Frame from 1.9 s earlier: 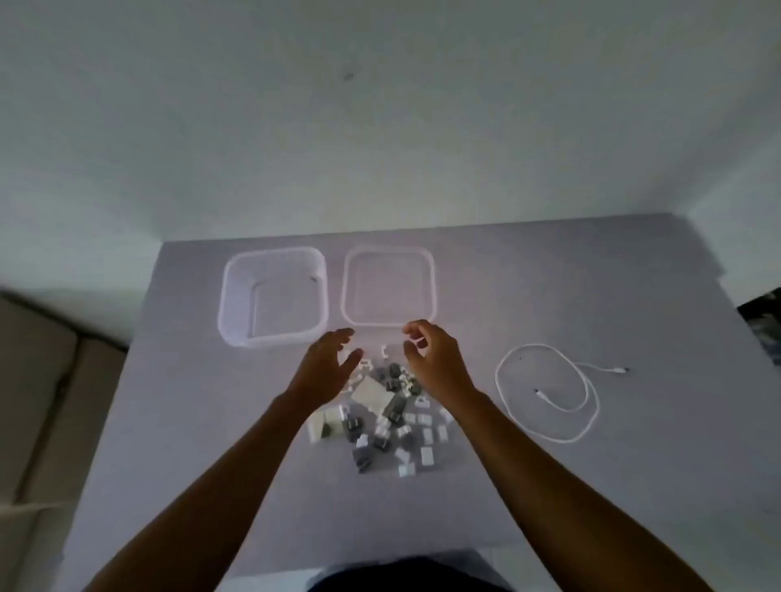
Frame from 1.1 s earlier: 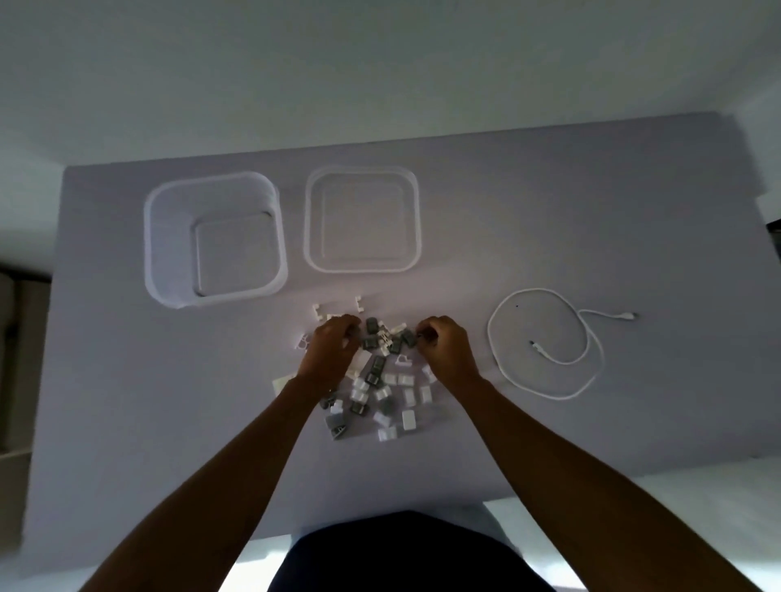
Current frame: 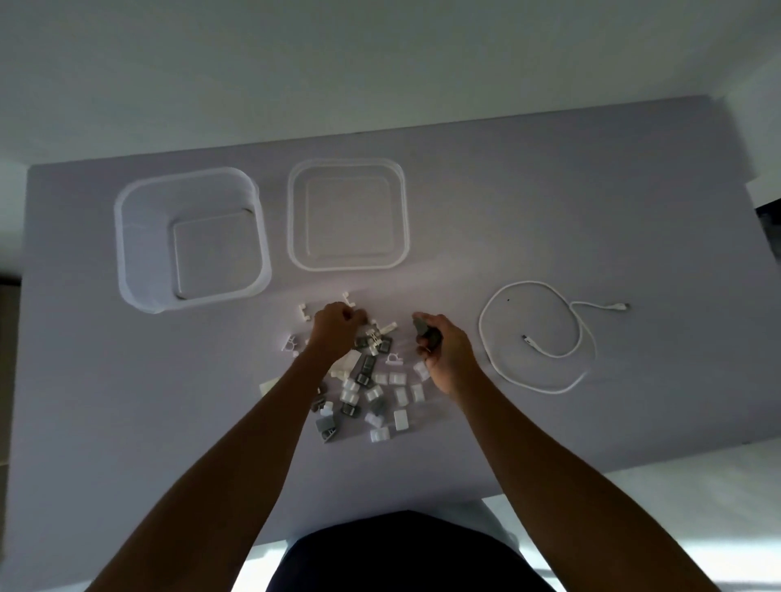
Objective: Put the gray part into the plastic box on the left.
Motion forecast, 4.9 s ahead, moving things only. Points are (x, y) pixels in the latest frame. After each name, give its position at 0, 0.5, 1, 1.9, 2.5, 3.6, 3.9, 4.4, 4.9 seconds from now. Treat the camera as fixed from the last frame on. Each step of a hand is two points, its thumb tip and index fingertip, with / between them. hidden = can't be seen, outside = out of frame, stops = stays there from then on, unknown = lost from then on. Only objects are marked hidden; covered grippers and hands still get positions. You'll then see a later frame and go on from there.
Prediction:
bunch of gray plastic clips: (356, 317) (334, 331) (352, 347) (356, 380) (365, 401) (337, 395) (306, 405) (265, 418) (246, 444)
bunch of gray plastic clips: (427, 332) (408, 345) (383, 346) (463, 386) (483, 392) (408, 396) (368, 395) (341, 436) (309, 423)
left hand: (359, 312)/(356, 328) (335, 312)/(346, 316) (366, 349)/(353, 333) (353, 355)/(375, 352) (368, 335)/(365, 369) (337, 359)/(341, 376) (289, 375)/(293, 375) (291, 403)/(272, 390) (276, 400)/(288, 406)
right hand: (428, 324)/(416, 323) (394, 338)/(402, 345) (377, 339)/(387, 335) (466, 347)/(461, 373) (456, 366)/(460, 367) (383, 375)/(390, 375) (373, 377)/(376, 380) (371, 377)/(362, 392) (324, 388)/(326, 381)

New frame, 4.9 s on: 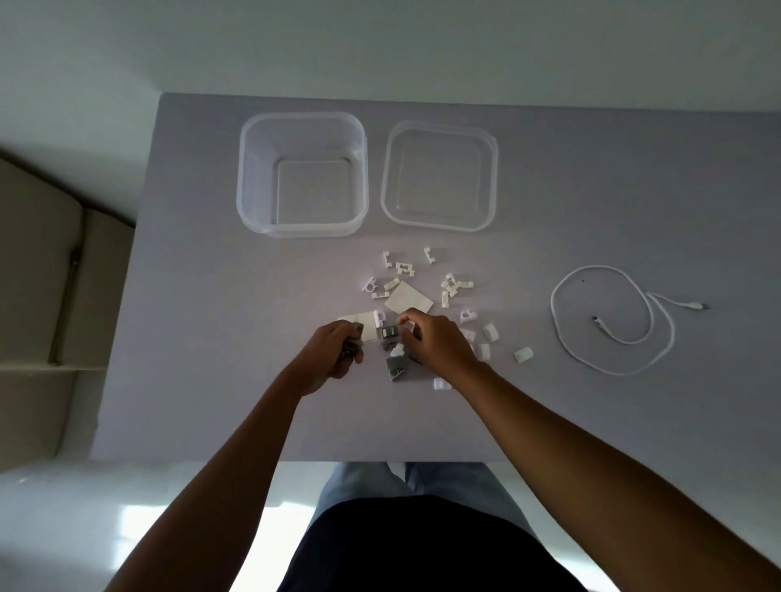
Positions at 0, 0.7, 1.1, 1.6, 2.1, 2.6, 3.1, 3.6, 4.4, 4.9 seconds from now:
bunch of gray plastic clips: (350, 345) (334, 348) (354, 345) (383, 353) (400, 328) (389, 292) (296, 206) (284, 213) (266, 223) (266, 223)
bunch of gray plastic clips: (414, 332) (406, 322) (439, 335) (446, 335) (448, 335) (450, 331) (346, 214) (328, 198) (284, 224) (285, 215)
left hand: (355, 331)/(362, 341) (343, 345)/(354, 335) (371, 334)/(366, 351) (392, 349)/(392, 325) (408, 332)/(391, 316) (396, 290)/(389, 297) (298, 201)/(281, 204) (296, 234)/(291, 233) (236, 197)/(227, 190) (230, 201)/(235, 195)
right hand: (399, 327)/(400, 324) (390, 324)/(395, 324) (426, 320)/(426, 323) (433, 321)/(434, 323) (436, 324)/(438, 327) (443, 308)/(440, 312) (335, 194)/(339, 204) (317, 181)/(317, 190) (272, 221)/(275, 216) (283, 214)/(276, 201)

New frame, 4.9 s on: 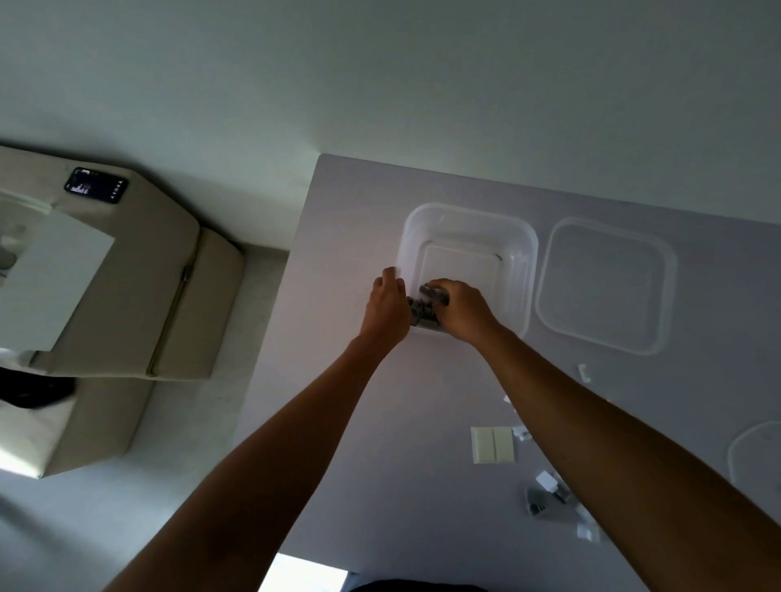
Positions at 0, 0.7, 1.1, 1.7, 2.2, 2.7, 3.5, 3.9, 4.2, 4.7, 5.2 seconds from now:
bunch of gray plastic clips: (433, 297) (464, 322) (464, 322) (464, 322) (464, 322) (464, 322) (464, 322) hidden hidden hidden hidden
few gray plastic clips: (536, 500) (536, 500) (539, 499) (544, 529) (550, 545) (550, 539) (490, 339) (474, 323) (456, 315) (456, 315) hidden
few gray plastic clips: (563, 492) (563, 492) (563, 492) (576, 503) (585, 522) (565, 508) (555, 375) (484, 313) (465, 305) (440, 295) hidden
left hand: (395, 286)/(395, 275) (515, 428)/(519, 412) (557, 511)/(539, 487) (539, 507)/(550, 503) (538, 490)/(547, 518) (527, 477)/(538, 506) (481, 315)/(464, 329) (457, 311)/(449, 309) (438, 287)/(441, 280) (406, 276)/(399, 261) (456, 292)/(443, 268)
right hand: (441, 302)/(432, 285) (565, 406)/(558, 399) (595, 505)/(602, 499) (583, 510)/(585, 500) (599, 517)/(589, 525) (567, 523)/(568, 500) (553, 352)/(545, 358) (488, 295)/(479, 299) (476, 285)/(466, 284) (449, 298)/(454, 286) (499, 296)/(492, 284)

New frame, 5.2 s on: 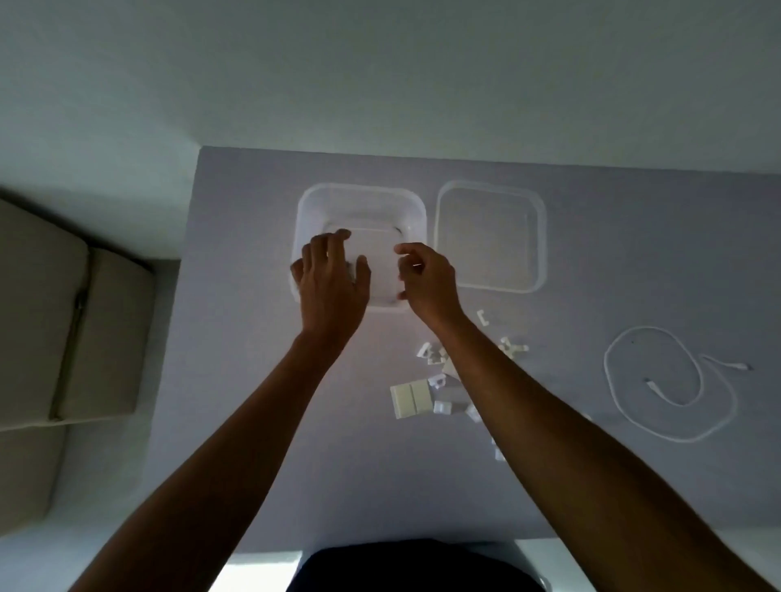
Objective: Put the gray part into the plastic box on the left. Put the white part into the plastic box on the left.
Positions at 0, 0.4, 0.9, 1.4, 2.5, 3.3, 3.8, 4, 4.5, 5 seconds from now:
bunch of white plastic clips: hidden (428, 404) (428, 404) (429, 376) (425, 399) (454, 393) (453, 416) (453, 410) (456, 402) (465, 393)
bunch of white plastic clips: hidden (467, 398) (467, 398) (474, 398) (529, 406) (523, 382) (540, 392) (517, 394) (537, 387) (601, 421)
left hand: (365, 264)/(350, 243) (435, 375)/(446, 350) (446, 371)/(450, 360) (458, 386)/(464, 394) (467, 429)/(453, 412) (505, 438)/(522, 427) (508, 428)/(480, 434) (515, 436)/(482, 425) (500, 420)/(513, 433) (537, 418)/(531, 437)
right hand: (409, 264)/(402, 255) (520, 359)/(512, 351) (521, 390)/(517, 375) (509, 414)/(505, 403) (561, 428)/(563, 431) (564, 404)/(542, 388) (554, 400)/(557, 400) (534, 406)/(537, 402) (545, 399)/(545, 405) (630, 406)/(638, 436)

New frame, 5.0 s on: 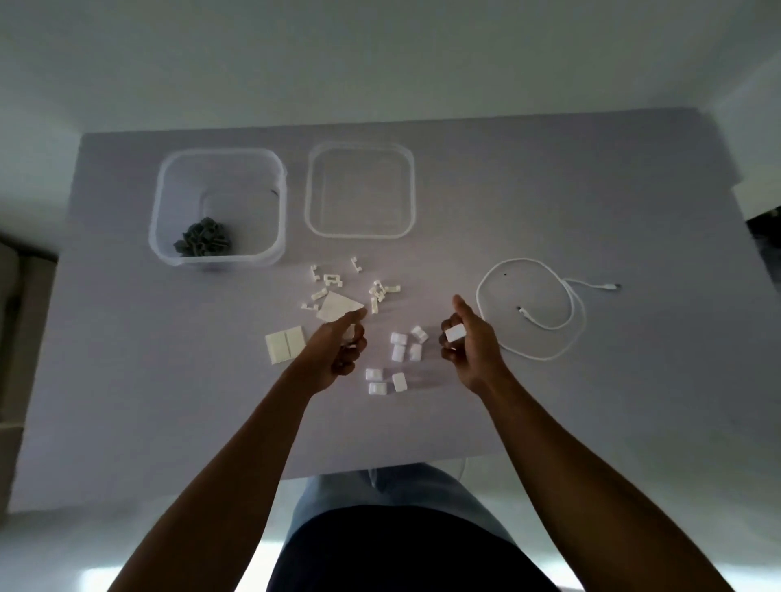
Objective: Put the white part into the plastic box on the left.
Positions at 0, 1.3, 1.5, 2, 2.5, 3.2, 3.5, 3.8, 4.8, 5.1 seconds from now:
bunch of white plastic clips: (350, 334) (353, 329) (307, 302) (159, 221) (136, 199) (200, 203) (250, 225) (254, 229) (269, 247) (269, 247)
bunch of white plastic clips: (455, 333) (441, 335) (406, 298) (279, 217) (248, 237) (275, 239) stops
left hand: (367, 324)/(358, 339) (361, 309)/(359, 326) (319, 283)/(318, 301) (181, 216)/(200, 208) (164, 193)/(164, 207) (230, 200)/(230, 215) (277, 228)/(265, 235) (278, 235)/(271, 228) (383, 354)/(402, 339) (399, 367)/(410, 348)
right hand: (450, 303)/(454, 326) (441, 317)/(437, 331) (400, 278)/(393, 291) (265, 195)/(258, 207) (229, 224)/(235, 234) (265, 206)/(251, 205) (310, 226)/(299, 226) (347, 252)/(339, 252) (417, 375)/(433, 352) (412, 366)/(420, 355)

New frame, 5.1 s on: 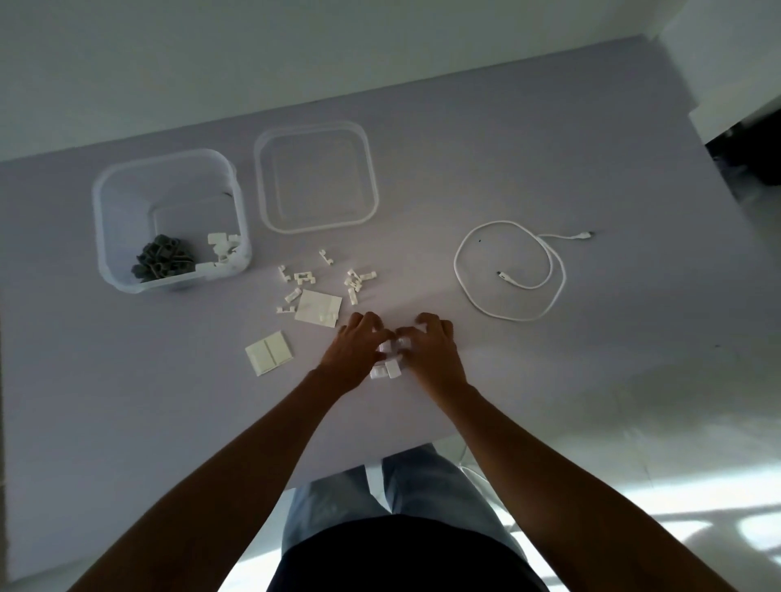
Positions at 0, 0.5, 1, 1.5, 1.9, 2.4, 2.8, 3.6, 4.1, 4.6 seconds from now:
few white plastic clips: (386, 347) (374, 322) (346, 341) (364, 359) (376, 372) (301, 314) (202, 268) (152, 244) (179, 238) (198, 237)
few white plastic clips: (404, 344) (434, 336) (443, 336) (394, 372) (413, 346) (377, 293) (323, 281) (176, 231) (176, 240) (176, 240)
left hand: (384, 356)/(391, 335) (373, 325)/(375, 321) (336, 327)/(350, 328) (352, 338)/(343, 345) (386, 379)/(379, 362) (302, 298)/(302, 312) (195, 261)/(196, 272) (142, 222)/(153, 227) (164, 215)/(188, 231) (192, 254)/(196, 269)
right hand: (397, 352)/(402, 340) (429, 343)/(432, 335) (439, 332)/(436, 323) (387, 371)/(400, 364) (410, 347)/(410, 350) (366, 288)/(368, 300) (322, 290)/(340, 279) (173, 226)/(183, 237) (207, 238)/(199, 245) (239, 237)/(243, 228)

